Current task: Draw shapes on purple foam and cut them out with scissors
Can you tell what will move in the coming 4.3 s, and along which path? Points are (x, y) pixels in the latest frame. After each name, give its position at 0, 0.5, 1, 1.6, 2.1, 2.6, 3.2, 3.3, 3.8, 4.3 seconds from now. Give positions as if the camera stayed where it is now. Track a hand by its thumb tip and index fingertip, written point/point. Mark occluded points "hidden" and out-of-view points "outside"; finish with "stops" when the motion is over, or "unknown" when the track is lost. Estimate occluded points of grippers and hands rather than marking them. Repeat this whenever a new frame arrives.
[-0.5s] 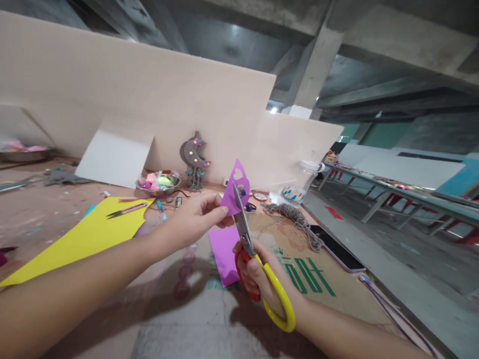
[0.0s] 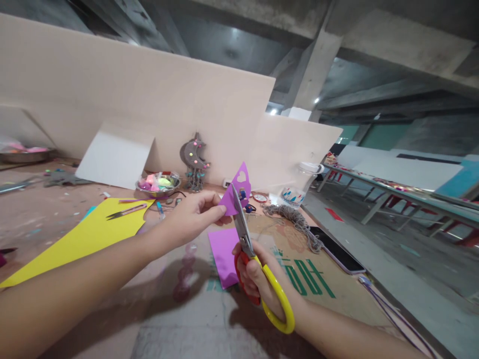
yellow and red scissors: (250, 255) (250, 255) (249, 247) (249, 241) (250, 242) (249, 246) stops
purple foam scrap with holes: (237, 191) (239, 193) (237, 195) (237, 199) (236, 199) (240, 199) (243, 203) (243, 203) (244, 204) (245, 207)
left hand: (231, 207)/(225, 217) (227, 203)/(220, 213) (233, 203)/(222, 213) (236, 208)/(227, 217) (239, 212)/(232, 221) (236, 212)/(230, 219) (238, 218)/(231, 223) (237, 219)/(230, 222) (235, 220)/(225, 223) (231, 215)/(224, 221)
right hand: (248, 260)/(235, 256) (248, 261)/(235, 257) (250, 249)/(235, 251) (251, 238)/(245, 256) (252, 240)/(239, 250) (255, 247)/(237, 254) (257, 252)/(236, 248) (255, 252)/(235, 248) (253, 254)/(236, 251) (251, 252)/(235, 253)

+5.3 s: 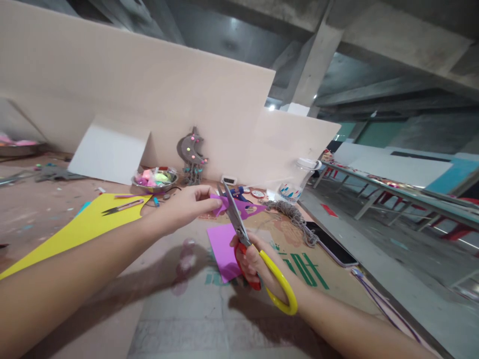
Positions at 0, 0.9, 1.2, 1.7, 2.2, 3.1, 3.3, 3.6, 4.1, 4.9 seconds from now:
purple foam scrap with holes: (238, 207) (243, 212) (243, 213) (242, 213) (233, 208) (229, 203) stops
left hand: (222, 203)/(217, 210) (231, 207)/(230, 213) (231, 209)/(231, 215) (230, 207)/(230, 214) (231, 204)/(227, 212) (230, 203)/(228, 210) (229, 200)/(225, 208) (228, 200)/(222, 208) (229, 205)/(224, 212) (231, 206)/(224, 212)

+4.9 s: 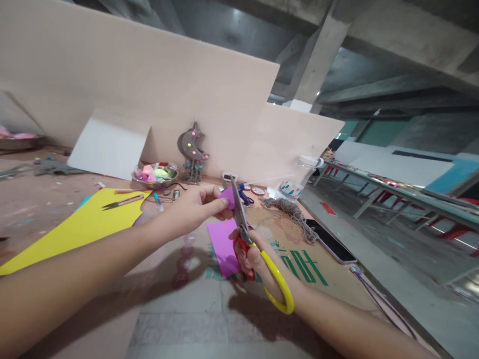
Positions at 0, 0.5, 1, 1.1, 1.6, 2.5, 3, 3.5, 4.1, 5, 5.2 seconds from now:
purple foam scrap with holes: (229, 198) (229, 199) (229, 199) (230, 199) (229, 199) (230, 198) (228, 199) (229, 199) (231, 198) (247, 209) (250, 208)
left hand: (233, 203)/(226, 209) (233, 203)/(225, 209) (232, 201)/(226, 210) (233, 202)/(229, 210) (231, 201)/(223, 208) (233, 204)/(227, 210) (233, 201)/(225, 209) (231, 197)/(222, 208) (228, 196)/(219, 208) (234, 206)/(232, 220) (234, 208)/(233, 222)

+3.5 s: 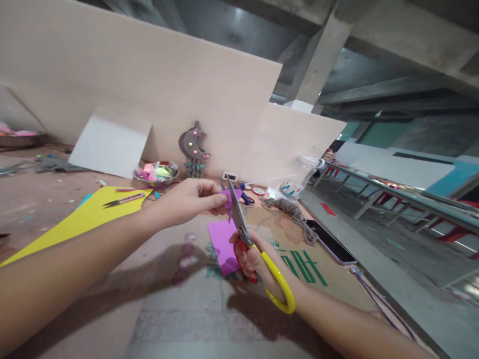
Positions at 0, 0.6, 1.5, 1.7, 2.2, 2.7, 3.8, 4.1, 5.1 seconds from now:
purple foam scrap with holes: (231, 198) (232, 198) (249, 208) (251, 207) (251, 207) (245, 207) (229, 204) stops
left hand: (233, 197)/(223, 207) (230, 195)/(221, 207) (235, 205)/(233, 219) (235, 207)/(234, 221) (237, 207)/(233, 220) (235, 201)/(230, 217) (229, 190)/(223, 206) (230, 194)/(224, 206) (235, 206)/(229, 215)

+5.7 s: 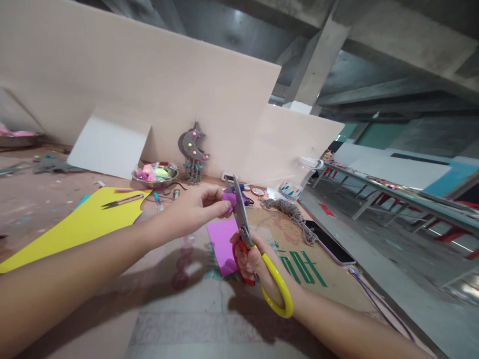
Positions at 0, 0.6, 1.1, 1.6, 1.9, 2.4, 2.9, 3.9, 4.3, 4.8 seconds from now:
purple foam scrap with holes: (231, 202) (229, 199) (229, 199) (229, 199) (228, 193) (229, 192) (227, 187) (227, 181) stops
left hand: (233, 204)/(227, 213) (229, 200)/(223, 209) (228, 200)/(222, 208) (228, 203)/(223, 210) (228, 201)/(221, 209) (231, 202)/(223, 210) (228, 199)/(222, 206) (228, 195)/(220, 205) stops

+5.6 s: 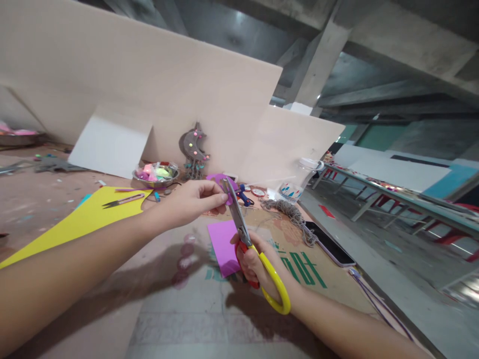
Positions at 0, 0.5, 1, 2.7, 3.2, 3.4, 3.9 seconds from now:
yellow and red scissors: (249, 244) (248, 243) (260, 225) (259, 222) (259, 223) (260, 223) (268, 220)
purple foam scrap with holes: (222, 183) (223, 227) (242, 216) (244, 204) hidden hidden hidden
rectangular purple foam sheet: (226, 247) (226, 247) (226, 247) (226, 247) (239, 248) (239, 249) (218, 159)
small purple foam cutout: hidden (227, 198) (185, 215) hidden (185, 217) stops
left hand: (230, 196)/(223, 205) (228, 195)/(222, 205) (183, 216)/(175, 217) (237, 208)/(237, 209) (229, 253)/(229, 220) (227, 254)/(228, 222) (207, 172)/(200, 180)
right hand: (246, 248)/(233, 244) (246, 246)/(234, 243) (252, 225)/(254, 216) (254, 225)/(257, 214) (253, 225)/(257, 215) unknown

